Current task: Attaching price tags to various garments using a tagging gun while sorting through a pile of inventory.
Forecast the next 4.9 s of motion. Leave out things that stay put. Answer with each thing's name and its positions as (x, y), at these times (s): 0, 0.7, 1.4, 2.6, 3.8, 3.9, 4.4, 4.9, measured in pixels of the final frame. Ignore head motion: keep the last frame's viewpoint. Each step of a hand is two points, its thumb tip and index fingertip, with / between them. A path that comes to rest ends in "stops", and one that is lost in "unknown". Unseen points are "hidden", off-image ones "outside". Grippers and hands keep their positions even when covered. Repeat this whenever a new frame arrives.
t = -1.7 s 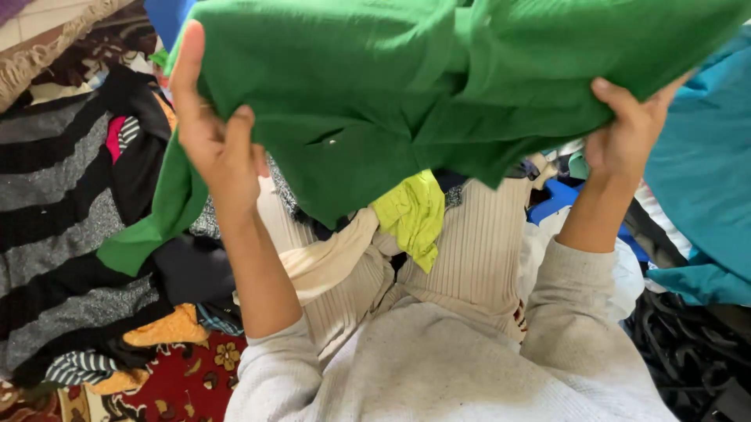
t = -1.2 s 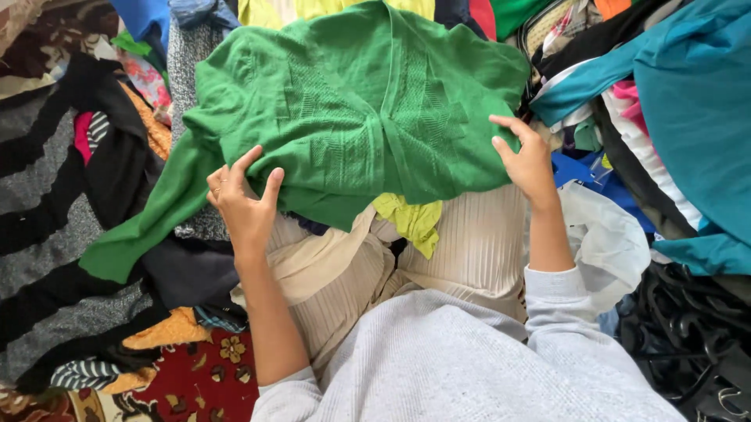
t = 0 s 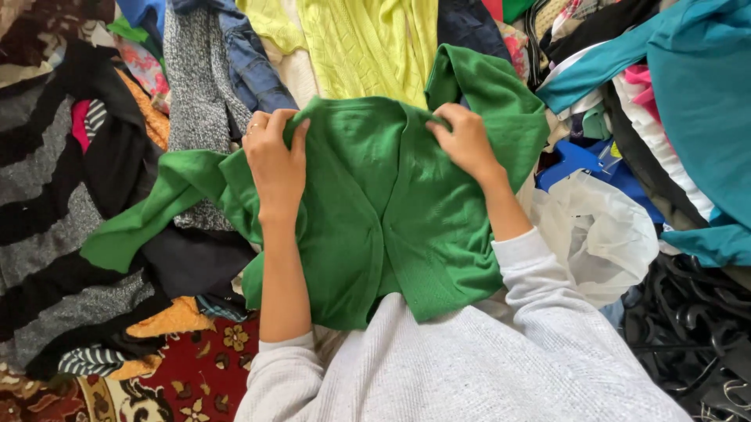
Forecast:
green cardigan: (381, 211) (384, 196) (385, 193) (387, 178) (383, 184) stops
left hand: (305, 124)/(294, 118) (304, 92)/(290, 88) (423, 101)/(422, 94) (420, 99)/(419, 92) (423, 98)/(423, 92) stops
right hand: (431, 123)/(434, 118) (444, 113)/(453, 92) (435, 130)/(439, 100) (570, 223)/(577, 225) (648, 232)/(638, 228) (651, 230)/(643, 226) (625, 203)/(628, 200) (559, 198)/(562, 194)

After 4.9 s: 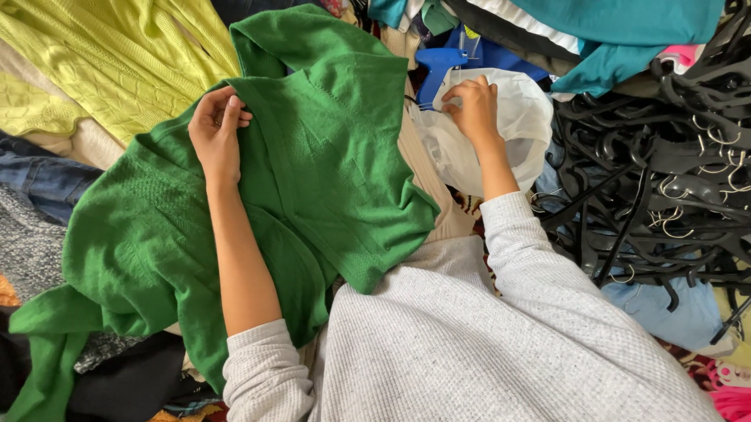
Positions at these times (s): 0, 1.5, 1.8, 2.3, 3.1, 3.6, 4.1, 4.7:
blue tagging gun: (438, 66) (438, 66) (438, 66) (438, 66) (438, 66) (438, 66) (438, 66) (450, 55)
thin white plastic fastener strip: hidden (262, 116) (238, 115) (193, 102) (164, 113) hidden hidden hidden
left hand: (234, 97)/(236, 91) (235, 107)/(243, 113) (212, 111)/(221, 117) (135, 144)/(165, 100) (168, 124)/(184, 96) (190, 118)/(194, 97) (202, 117)/(198, 100) (206, 110)/(203, 95)
right hand: (444, 107)/(443, 102) (282, 118)/(286, 107) (259, 117)/(263, 104) (221, 93)/(220, 83) (151, 122)/(119, 103) (358, 60)/(351, 53) (488, 90)/(484, 87) (426, 81)/(463, 60)

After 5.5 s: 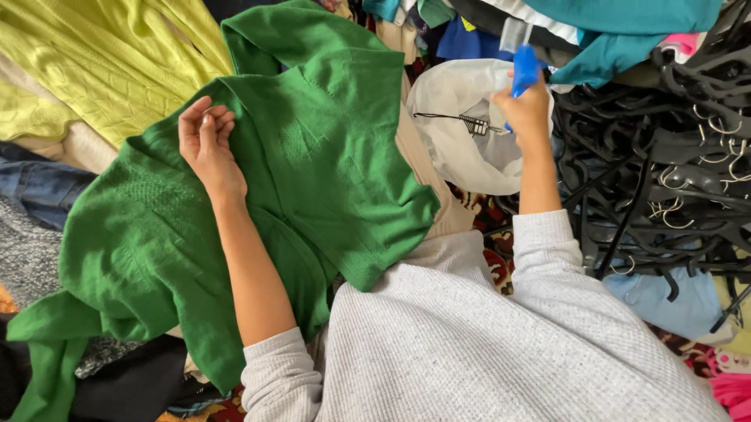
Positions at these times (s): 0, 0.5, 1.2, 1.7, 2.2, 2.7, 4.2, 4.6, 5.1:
blue tagging gun: (524, 73) (482, 105) (479, 109) (507, 99) (512, 81) (510, 101) (259, 65) (262, 67) (268, 64)
black-and-white striped tag: (476, 125) (473, 124) (468, 122) (490, 114) (501, 131) (497, 142) (259, 122) (265, 120) (259, 116)
left hand: (206, 116)/(207, 103) (203, 116)/(201, 101) (200, 115)/(198, 99) (199, 113)/(198, 97) (196, 112)/(197, 98) (197, 114)/(198, 100) (225, 109)/(229, 100) (237, 103)/(233, 97) (233, 104)/(232, 102)
right hand: (497, 92)/(510, 76) (478, 126)/(490, 98) (485, 129)/(485, 103) (518, 116)/(513, 97) (519, 103)/(522, 86) (506, 117)/(520, 104) (237, 102)/(238, 77) (238, 90)/(239, 80) (246, 93)/(241, 66)

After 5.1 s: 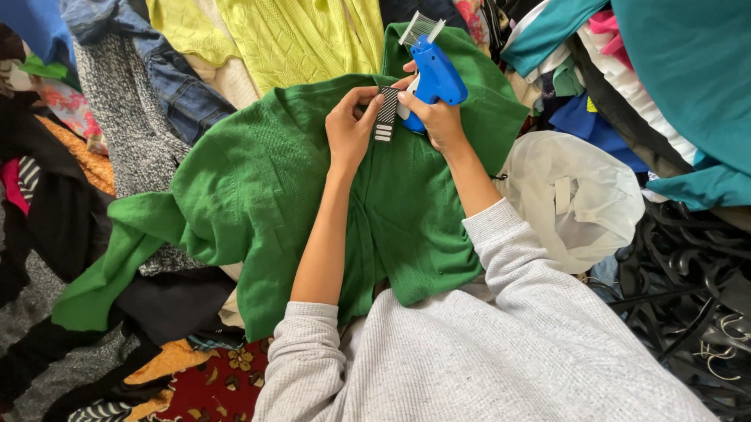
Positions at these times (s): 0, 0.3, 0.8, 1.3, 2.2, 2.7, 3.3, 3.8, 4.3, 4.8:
blue tagging gun: (434, 77) (437, 98) (425, 119) (424, 119) (429, 121) stops
black-and-white striped tag: (386, 114) (383, 113) (384, 115) (386, 117) (394, 126) (393, 129) stops
right hand: (400, 92)/(406, 69) (424, 86)/(408, 79) (409, 111)/(398, 121) (406, 111)/(400, 120) (415, 111)/(400, 125) (412, 115)/(402, 130) stops

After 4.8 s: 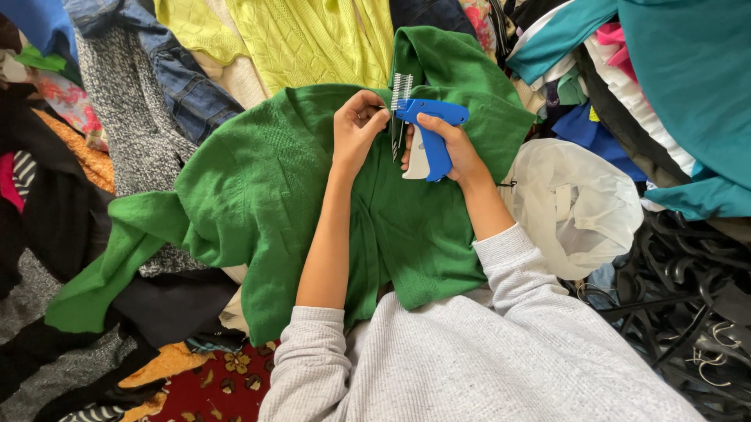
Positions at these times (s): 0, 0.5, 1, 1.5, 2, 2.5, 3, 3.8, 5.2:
green cardigan: (360, 199) (359, 199) (359, 198) (360, 199) (362, 198) (362, 198) (362, 196) (362, 196) (366, 181)
blue tagging gun: (431, 128) (430, 129) (430, 131) (428, 127) (427, 127) (429, 133) (439, 135) (452, 115) (564, 116)
black-and-white striped tag: (395, 135) (397, 137) (400, 140) (391, 133) (382, 125) (377, 118) (376, 111) (386, 117) (373, 132)
left hand: (386, 110)/(386, 104) (393, 113)/(390, 101) (401, 123)/(394, 104) (397, 112)/(387, 102) (379, 100)/(380, 98) (370, 96)/(368, 96) (369, 90)/(366, 94) (384, 93)/(377, 88) (374, 87)/(370, 78)
right hand: (416, 119)/(410, 134) (414, 113)/(405, 144) (418, 112)/(416, 152) (418, 109)/(402, 143) (409, 118)/(398, 144) (412, 127)/(403, 150) (424, 136)/(412, 157) (429, 120)/(424, 118) (536, 125)/(571, 125)

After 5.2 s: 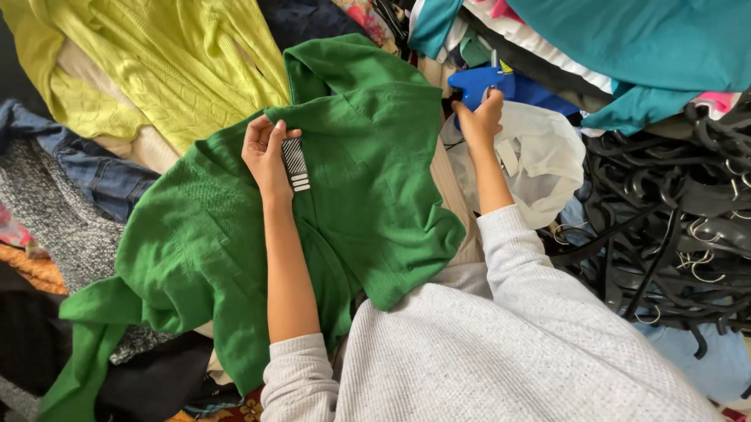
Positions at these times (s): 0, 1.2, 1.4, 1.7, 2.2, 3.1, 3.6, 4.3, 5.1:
green cardigan: (305, 211) (297, 217) (294, 215) (305, 214) (301, 215) (262, 187) (268, 192) (273, 193) (150, 115)
blue tagging gun: (478, 86) (460, 92) (460, 92) (460, 92) (460, 92) (460, 92) (460, 92) (460, 92) hidden
black-and-white striped tag: (295, 164) (307, 145) (316, 133) (316, 133) (316, 133) (316, 133) (316, 133) (316, 133) hidden
left hand: (280, 123)/(273, 116) (278, 127)/(266, 111) (265, 131)/(250, 114) (158, 208)/(155, 191) (114, 235)/(108, 240) (160, 218)/(137, 204) (160, 261)/(132, 261) (185, 307)/(178, 290) outside
right hand: (455, 103)/(487, 92) (307, 122)/(305, 113) (325, 106)/(319, 79) (384, 111)/(390, 91) (401, 101)/(412, 84) (370, 117)/(375, 93) (353, 110)/(372, 92) (358, 133)/(357, 113) outside

